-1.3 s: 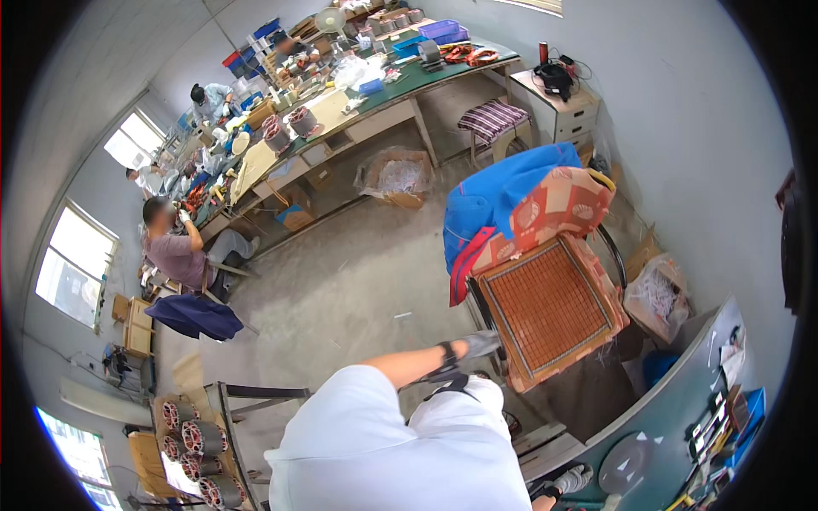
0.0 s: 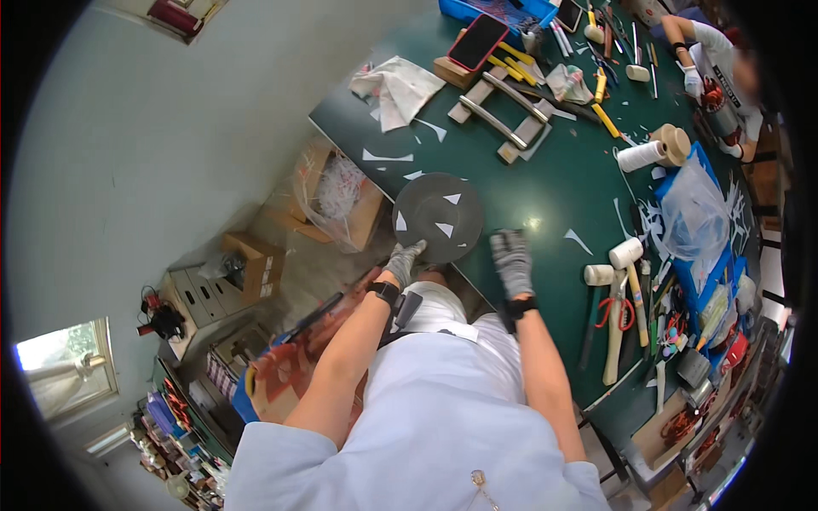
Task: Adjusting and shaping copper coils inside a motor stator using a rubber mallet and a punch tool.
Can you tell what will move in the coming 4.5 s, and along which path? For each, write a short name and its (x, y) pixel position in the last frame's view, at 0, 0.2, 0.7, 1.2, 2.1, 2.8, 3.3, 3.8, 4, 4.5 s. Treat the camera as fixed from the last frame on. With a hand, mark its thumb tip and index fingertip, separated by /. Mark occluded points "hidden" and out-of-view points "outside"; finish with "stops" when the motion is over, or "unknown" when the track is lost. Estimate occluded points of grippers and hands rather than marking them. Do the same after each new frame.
gray round disc: (437, 217) (347, 231) (332, 75) (412, 41) stops
white cloth rag: (399, 89) (399, 89) (399, 89) (391, 86) (385, 186) (559, 202) (534, 144) (314, 160) (491, 130) (330, 159)
metal two-roller stand: (502, 115) (502, 115) (502, 115) (502, 115) (502, 115) (497, 111) (458, 151) (297, 208) (291, 210) (318, 188)
left hand: (417, 250)/(416, 246) (321, 256)/(321, 245) (302, 86)/(306, 84) (393, 105)/(393, 90) (381, 190)/(377, 173) (487, 166)/(504, 148) (430, 187)/(434, 164) (290, 242)/(281, 232) (286, 240)/(278, 232) (307, 238)/(295, 221)
right hand: (498, 244)/(507, 232) (558, 235)/(573, 235) (473, 241)/(472, 235) (494, 317)/(494, 312) (493, 331)/(492, 331) (552, 210)/(570, 200) (537, 168)/(541, 153) (326, 175)/(326, 165) (488, 150)/(479, 144) (337, 169)/(336, 155)

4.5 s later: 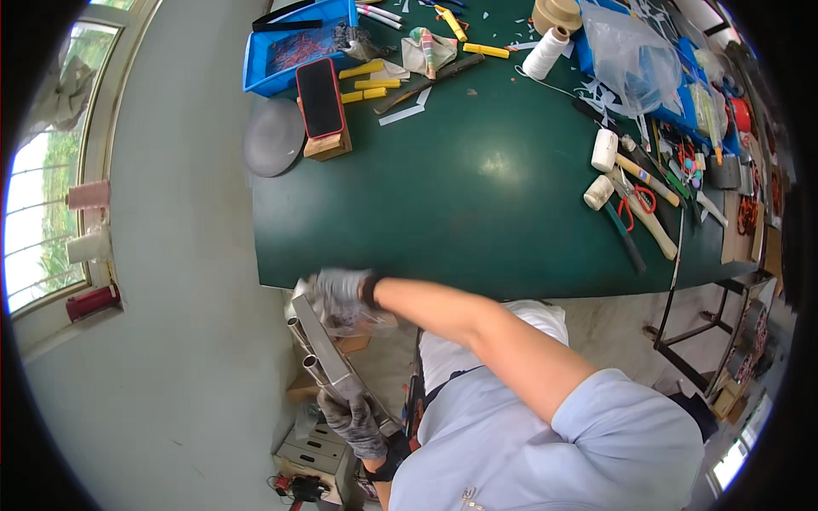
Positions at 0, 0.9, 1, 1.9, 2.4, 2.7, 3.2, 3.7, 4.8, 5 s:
white cloth rag: (307, 296) (563, 290) (527, 285) (303, 180) stops
metal two-roller stand: (326, 358) (532, 207) (543, 208) (543, 208) (543, 208) (543, 208) (543, 208) (543, 208) (515, 211) (541, 210)
long wooden paddle tool: (647, 217) (647, 217) (647, 217) (647, 217) (664, 226) (710, 162) (669, 92) stops
white mallet with wooden handle: (628, 166) (628, 166) (628, 166) (628, 166) (628, 166) (628, 166) (621, 173) (649, 177) (701, 132) (701, 132)
white mallet with green handle: (613, 217) (613, 217) (613, 217) (613, 217) (613, 217) (613, 217) (613, 217) (613, 217) (637, 186) (655, 197)
left hand: (353, 392)/(331, 383) (530, 247)/(531, 224) (522, 274)/(520, 242) (496, 256)/(493, 221) (586, 249)/(567, 234) (596, 222)/(556, 211) (590, 228)/(553, 219) (592, 228)/(560, 216) (534, 248)/(511, 220) (551, 245)/(544, 213)
right hand: (320, 298)/(308, 286) (569, 300)/(564, 287) (536, 288)/(532, 268) (635, 264)/(639, 251) (676, 263)/(681, 248) (712, 215)/(705, 214) (643, 205)/(641, 194) (663, 231)/(664, 220) (637, 225)/(638, 220) (644, 264)/(647, 252)

